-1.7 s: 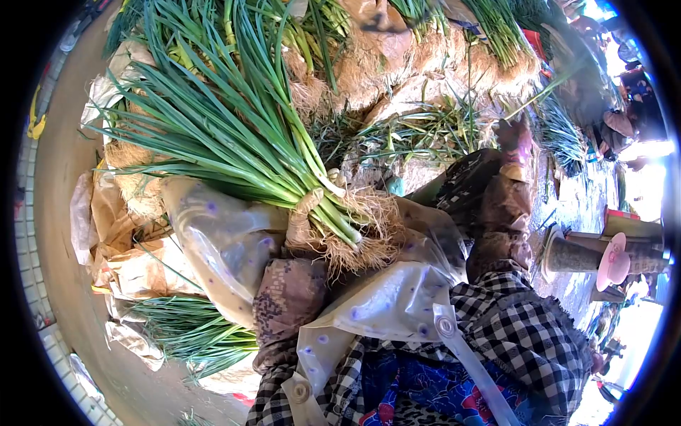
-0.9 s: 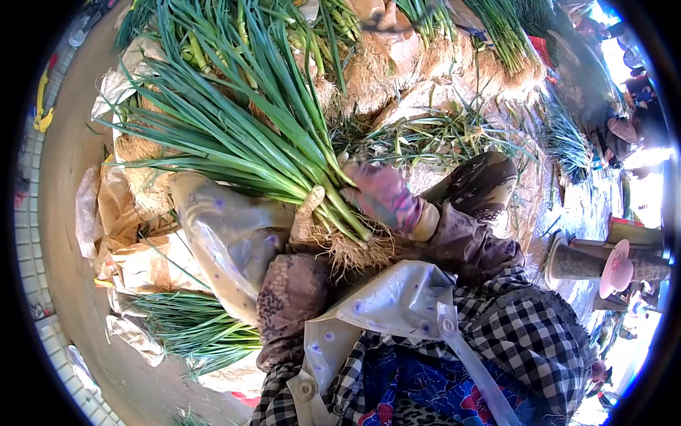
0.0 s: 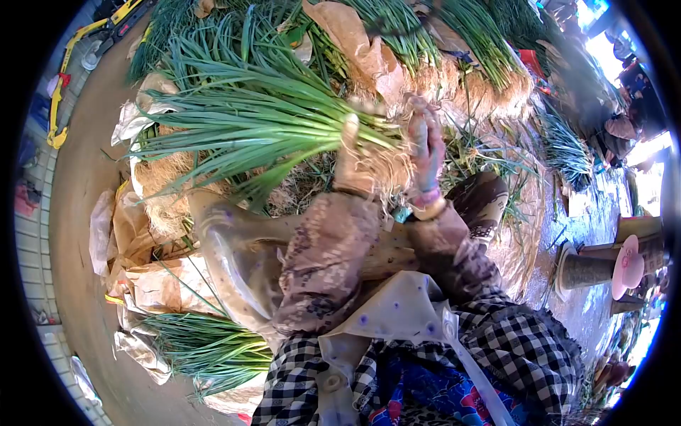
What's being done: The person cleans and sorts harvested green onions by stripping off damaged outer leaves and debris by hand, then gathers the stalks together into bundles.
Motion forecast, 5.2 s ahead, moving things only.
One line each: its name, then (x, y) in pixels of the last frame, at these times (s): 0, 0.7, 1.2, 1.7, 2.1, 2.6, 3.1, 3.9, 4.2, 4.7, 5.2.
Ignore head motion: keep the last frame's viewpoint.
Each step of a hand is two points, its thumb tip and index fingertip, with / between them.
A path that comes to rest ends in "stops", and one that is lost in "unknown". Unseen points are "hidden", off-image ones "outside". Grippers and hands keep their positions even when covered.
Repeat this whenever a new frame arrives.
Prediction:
large bunch of green onions: (293, 128) (297, 146) (313, 155) (323, 149) (325, 152) (343, 144) (379, 126) (416, 111) (412, 111) (449, 82) (294, 56)
left hand: (354, 119)/(357, 103) (374, 158)/(377, 140) (401, 208)/(394, 189) (392, 224)/(388, 203) (402, 210)/(403, 205) (444, 211)/(440, 193) (337, 123)/(325, 115) (286, 164)/(289, 164) (431, 231)/(435, 198) (396, 79)/(419, 73) (122, 163)/(150, 127)
right hand: (420, 122)/(418, 101) (403, 143)/(405, 128) (306, 107)/(292, 83) (369, 39)/(371, 37) (434, 83)/(435, 69) (402, 178)/(387, 145) (434, 152)/(412, 125) (465, 144)/(449, 115) (468, 146)/(446, 120) (506, 152)/(484, 106) (347, 120)/(335, 64)

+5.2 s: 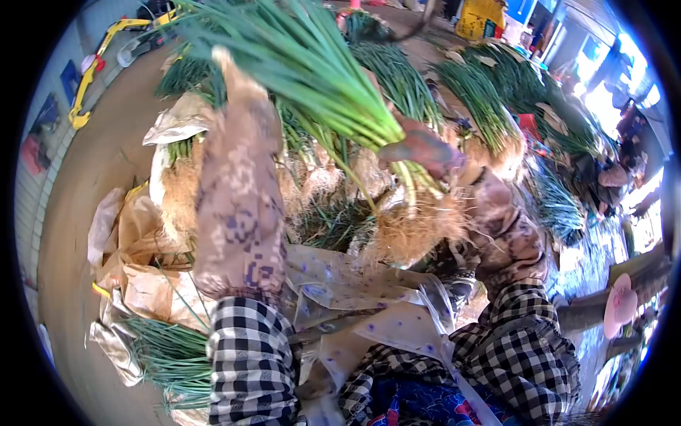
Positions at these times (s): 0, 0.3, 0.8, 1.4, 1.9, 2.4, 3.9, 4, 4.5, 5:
large bunch of green onions: (346, 101) (299, 150) (311, 159) (276, 201) (71, 302) (204, 340) (181, 357) (184, 354) (186, 340) (186, 340)
left hand: (184, 143)/(209, 128) (273, 213)/(280, 216) (331, 180)/(353, 180) (271, 213)/(288, 196) (89, 285)/(88, 287) (249, 329)/(252, 332) (195, 354)/(197, 356) (201, 352)/(203, 354) (193, 334)/(173, 340) (185, 299)/(176, 293)
right hand: (381, 155)/(373, 114) (337, 187)/(332, 168) (342, 176)/(326, 170) (325, 162)/(317, 144) (329, 181)/(325, 177) (295, 219)/(296, 211) (301, 239)/(302, 238) (303, 231)/(302, 236) (311, 239)/(313, 236) (313, 243)/(316, 245)

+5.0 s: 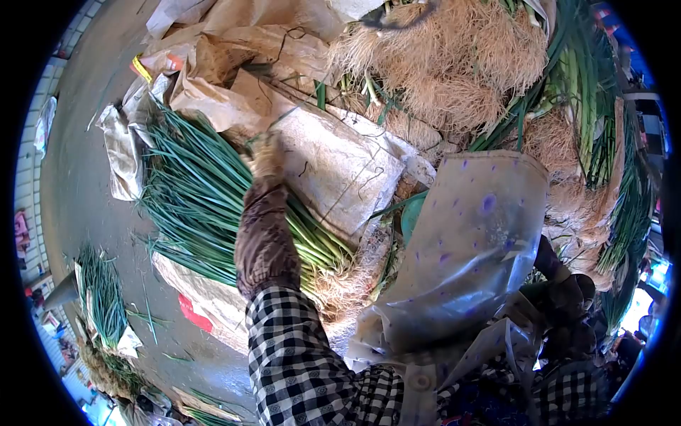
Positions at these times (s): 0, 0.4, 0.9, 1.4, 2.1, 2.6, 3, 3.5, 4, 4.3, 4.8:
large bunch of green onions: (239, 192) (252, 231) (245, 246) stops
crumpled tan sack: (223, 75) (223, 75) (223, 75) (221, 61) outside hidden hidden hidden hidden hidden hidden
left hand: (284, 149)/(274, 134) (225, 186)/(198, 171) (315, 259)/(306, 235) (254, 94)/(208, 107) (241, 33)/(215, 33) (252, 302)/(249, 295) (326, 304)/(322, 297) (284, 242)/(272, 236) (233, 320)/(238, 312) (294, 259)/(286, 262) (334, 250)/(312, 262)
right hand: (520, 242)/(515, 241) (513, 239)/(508, 236) (510, 234)/(505, 226) (511, 237)/(505, 234) (513, 237)/(509, 231) (531, 242)/(526, 230) (554, 257)/(540, 240) (534, 263)/(534, 249) (547, 260)/(534, 242) (549, 264)/(531, 245) (526, 266)/(523, 253)

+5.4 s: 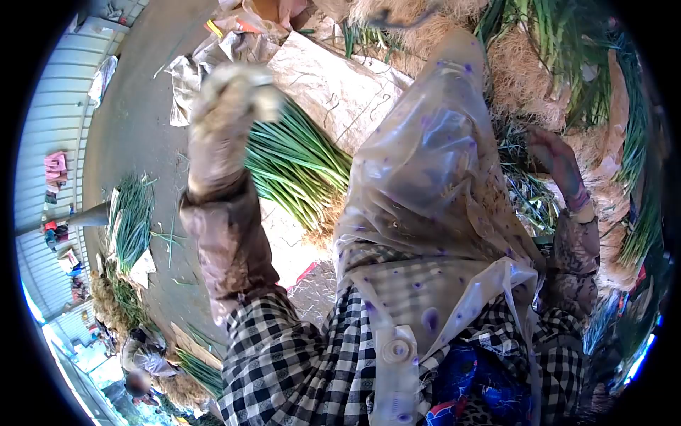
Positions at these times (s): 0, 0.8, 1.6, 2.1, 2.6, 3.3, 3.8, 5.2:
small bunch of green onions: hidden (597, 69) (601, 64) (635, 108) (628, 113) (633, 135) (638, 132) (644, 98)
left hand: (245, 88)/(265, 76) (549, 60)/(546, 37) (552, 90)/(551, 85) (572, 151)/(566, 171) (571, 140)/(568, 132) (574, 138)/(572, 145) (557, 129)/(562, 116) (582, 106)/(583, 109)
right hand: (554, 148)/(535, 130) (606, 249)/(612, 245) (551, 106)/(548, 97) (601, 105)/(599, 103) (602, 189)/(600, 190) (604, 210)/(606, 201) (616, 121)/(608, 116) (591, 165)/(591, 159)

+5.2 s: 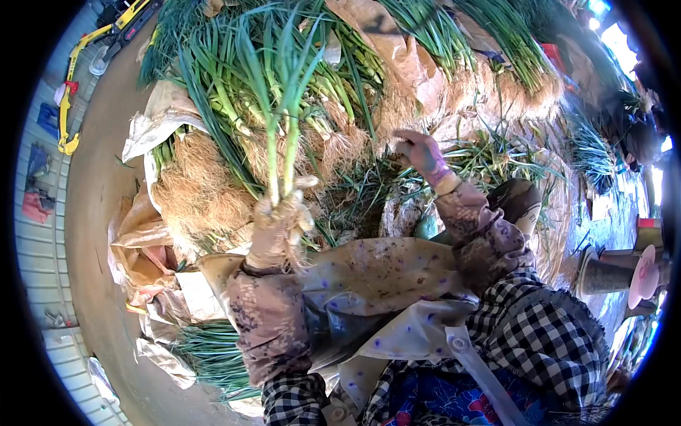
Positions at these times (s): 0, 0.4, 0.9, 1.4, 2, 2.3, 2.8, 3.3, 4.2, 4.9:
small bunch of green onions: (281, 122) (323, 140) (220, 115) (265, 138) (273, 140) (264, 141) (284, 146) (186, 149) (265, 154) (280, 157)
left hand: (297, 197)/(305, 185) (336, 208)/(343, 200) (255, 202)/(271, 171) (307, 194)/(319, 193) (299, 194)/(320, 185) (282, 184)/(303, 179) (305, 189)/(308, 187) (241, 188)/(249, 155) (335, 196)/(336, 178) (338, 217)/(335, 208)
right hand: (397, 144)/(395, 133) (353, 126)/(358, 121) (414, 149)/(414, 136) (287, 142)/(286, 141) (317, 292)/(318, 287) (360, 230)/(352, 213) (336, 248)/(328, 240) (380, 189)/(353, 171) (375, 189)/(383, 194) (319, 133)/(322, 137)

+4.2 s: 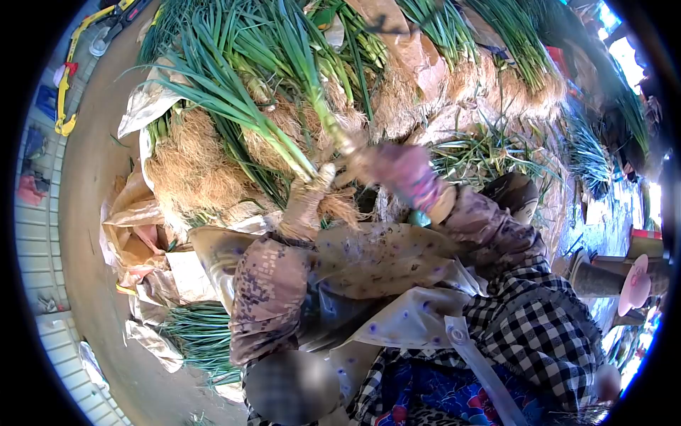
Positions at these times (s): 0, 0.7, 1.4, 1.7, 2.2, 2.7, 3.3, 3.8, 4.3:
small bunch of green onions: (261, 128) (275, 133) (251, 134) (278, 132) (262, 136) (268, 136) (286, 141) (282, 140) (303, 145)
left hand: (328, 172)/(330, 156) (331, 196)/(328, 188) (308, 196)/(290, 171) (324, 202)/(319, 183) (300, 191)/(295, 180) (287, 194)/(289, 185) (302, 201)/(303, 194) (310, 194)/(320, 191) (333, 211)/(336, 206)
right hand: (369, 169)/(377, 175) (316, 111)/(319, 116) (411, 171)/(414, 167) (436, 154)/(431, 135) (330, 186)/(320, 183) (464, 164)/(462, 148) (317, 180)/(319, 175) (345, 258)/(339, 245) (345, 116)/(343, 125)

